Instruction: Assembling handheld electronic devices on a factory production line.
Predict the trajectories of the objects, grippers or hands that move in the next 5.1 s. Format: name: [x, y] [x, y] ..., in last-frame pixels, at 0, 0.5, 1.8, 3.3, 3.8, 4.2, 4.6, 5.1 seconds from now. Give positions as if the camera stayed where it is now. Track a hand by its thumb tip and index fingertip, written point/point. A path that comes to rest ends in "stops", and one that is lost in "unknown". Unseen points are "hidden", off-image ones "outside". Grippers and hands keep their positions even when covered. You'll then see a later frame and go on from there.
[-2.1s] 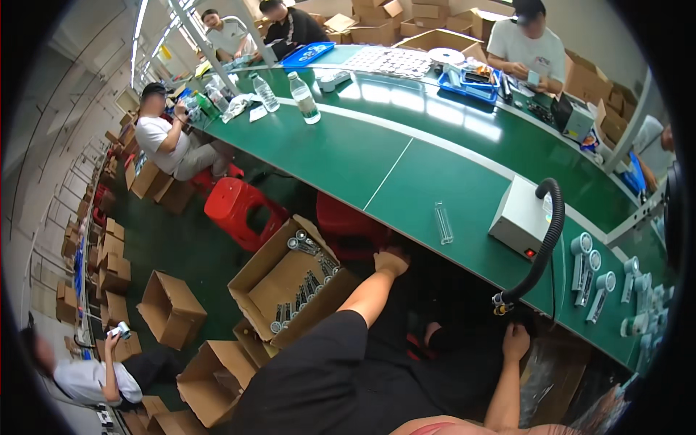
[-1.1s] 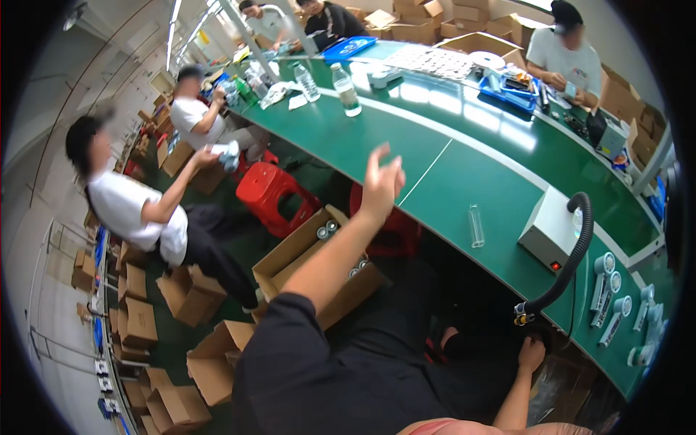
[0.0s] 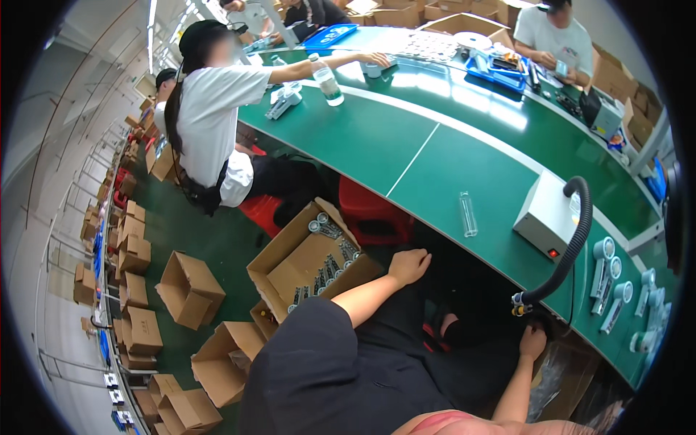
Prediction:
left hand: [430, 255]/[422, 259] [431, 253]/[423, 257] [446, 262]/[443, 254] [426, 246]/[421, 247] [411, 242]/[403, 240] [405, 231]/[399, 229] [412, 231]/[409, 229] [405, 237]/[400, 234]
right hand: [532, 325]/[535, 324] [533, 325]/[535, 325] [505, 299]/[514, 290] [516, 317]/[517, 320] [513, 310]/[515, 309] [522, 313]/[523, 313] [518, 318]/[524, 321] [513, 310]/[524, 316]

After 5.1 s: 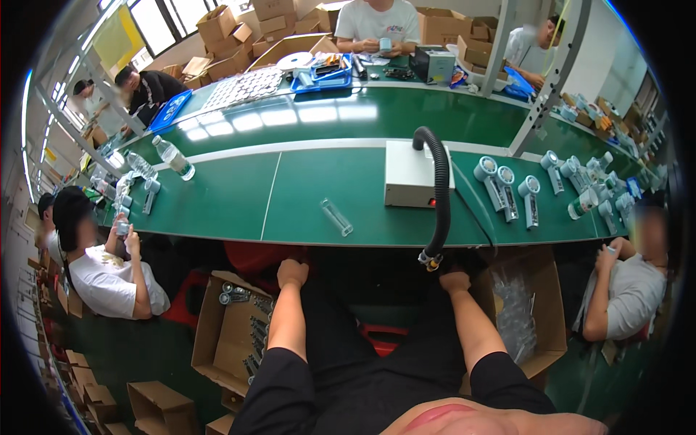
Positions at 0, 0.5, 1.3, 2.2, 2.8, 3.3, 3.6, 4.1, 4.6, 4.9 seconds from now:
light blue handheld fan: [123, 226] [123, 226] [262, 171] [399, 280] [415, 279] [413, 297] [417, 324] [409, 336] [306, 301] [223, 234]
clear plastic handle cover: [336, 216] [336, 216] [336, 216] [447, 315] [448, 312] [439, 316] stops
left hand: [303, 265]/[299, 265] [300, 263]/[294, 266] [263, 186]/[241, 166] [406, 285]/[395, 259] [416, 263]/[410, 254] [419, 304]/[410, 272] [431, 351]/[423, 298] [425, 367]/[409, 301] [306, 282]/[307, 271] [208, 230]/[211, 223]
right hand: [440, 267]/[454, 265] [432, 281]/[449, 277] [412, 310]/[417, 296] [442, 316]/[459, 291] [450, 305]/[452, 297] [444, 308]/[441, 301] [441, 309]/[439, 301] [438, 310]/[437, 301] [439, 306]/[437, 301] [434, 303]/[433, 297]

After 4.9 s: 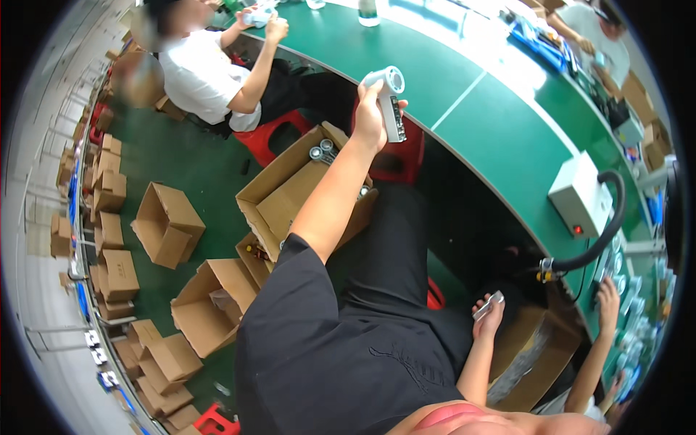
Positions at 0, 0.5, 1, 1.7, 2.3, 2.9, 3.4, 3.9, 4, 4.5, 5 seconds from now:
light blue handheld fan: [389, 100] [343, 74] [344, 75] [266, 21] stops
clear plastic handle cover: [488, 306] [485, 296] [483, 288] [508, 284] [521, 289] [521, 289] [520, 287] [513, 286] [510, 284] [509, 283] [494, 255]
left hand: [363, 85]/[367, 81] [335, 61]/[354, 61] [331, 67]/[350, 63] [408, 182]/[402, 182] [408, 178]/[401, 180] [407, 178]/[400, 178] [405, 176]/[398, 176] [408, 176]/[401, 176] [405, 175]/[398, 176] [414, 174]/[406, 171] [391, 172]/[384, 174]
right hand: [493, 294]/[494, 287] [482, 288]/[488, 280] [478, 285]/[484, 277] [505, 279]/[514, 273] [524, 282]/[531, 282] [524, 281]/[527, 281] [521, 278]/[525, 279] [516, 281]/[521, 282] [515, 279]/[521, 280] [510, 279]/[521, 277] [505, 253]/[503, 247]

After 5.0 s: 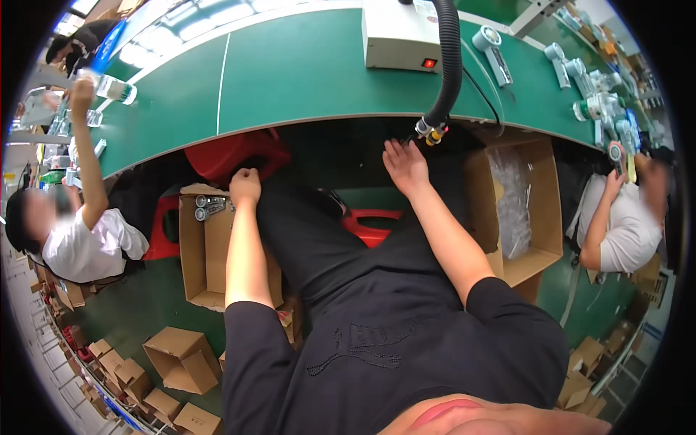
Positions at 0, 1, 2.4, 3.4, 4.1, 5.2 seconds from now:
clear plastic handle cover: [405, 149] [357, 163] [426, 181] [466, 181] stops
right hand: [406, 142]/[401, 139] [387, 164]/[368, 132] [435, 170]/[424, 162] [473, 166]/[459, 162] stops

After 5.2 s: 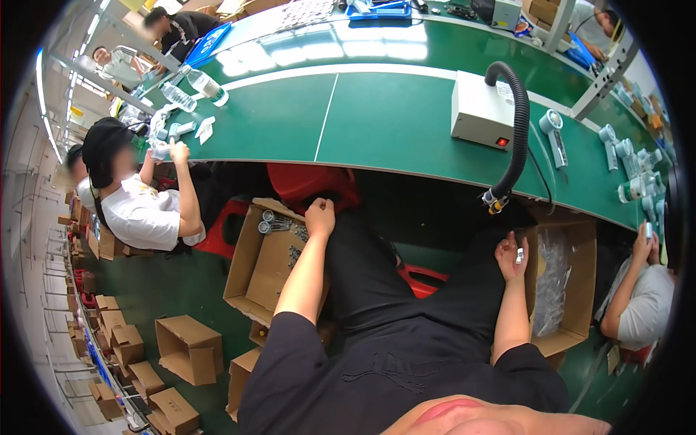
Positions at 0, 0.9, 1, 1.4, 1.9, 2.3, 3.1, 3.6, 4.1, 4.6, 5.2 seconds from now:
light blue handheld fan: [162, 150] [162, 150] [162, 150] [291, 102] [456, 230] [472, 231] [436, 222] [375, 227] [381, 221] [424, 299] [415, 376]
clear plastic handle cover: [519, 254] [519, 257] [519, 257] [517, 262] [511, 244] [517, 249] [466, 218] [442, 244] [433, 263] [446, 300] [443, 383]
left hand: [329, 199]/[327, 204] [356, 184]/[352, 188] [339, 140]/[335, 137] [294, 106]/[277, 92] [454, 237]/[464, 222] [462, 235]/[465, 209] [410, 198]/[431, 199] [350, 217]/[360, 211] [355, 214]/[370, 205] [393, 248]/[416, 274] [391, 383]/[430, 364]
right hand: [525, 237]/[512, 232] [525, 238]/[511, 233] [525, 238]/[512, 232] [521, 240]/[508, 233] [520, 237]/[507, 234] [524, 242]/[512, 238] [473, 212]/[467, 215] [438, 258]/[447, 234] [425, 274]/[430, 251] [438, 315]/[436, 288] [464, 397]/[440, 376]

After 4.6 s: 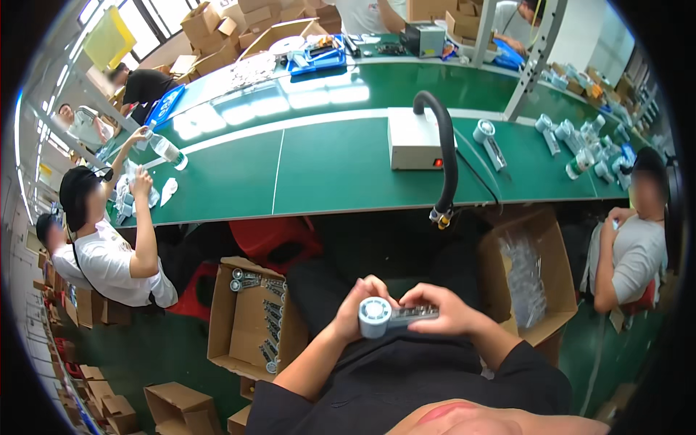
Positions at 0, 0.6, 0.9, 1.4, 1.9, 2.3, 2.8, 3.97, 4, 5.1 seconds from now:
light blue handheld fan: [394, 316] [405, 385] [401, 407] [389, 406] [362, 304] [352, 312] [421, 322] [447, 238] [461, 208] [527, 153]
clear plastic handle cover: [415, 314] [432, 376] [425, 395] [421, 401] [382, 290] [367, 295] [443, 314] [473, 244] [483, 223] [533, 166]
left hand: [355, 278]/[382, 298] [379, 394]/[413, 371] [377, 426]/[414, 399] [358, 408]/[394, 393] [314, 278]/[330, 282] [304, 286]/[323, 290] [398, 284]/[418, 283] [436, 229]/[437, 232] [425, 231]/[428, 234] [310, 244]/[305, 249]
right hand: [412, 329]/[404, 305] [452, 389]/[426, 378] [443, 422]/[425, 408] [418, 422]/[408, 409] [381, 217]/[351, 255] [363, 222]/[333, 263] [478, 281]/[451, 271] [512, 228]/[500, 206] [518, 210]/[509, 189] [499, 272]/[500, 264]

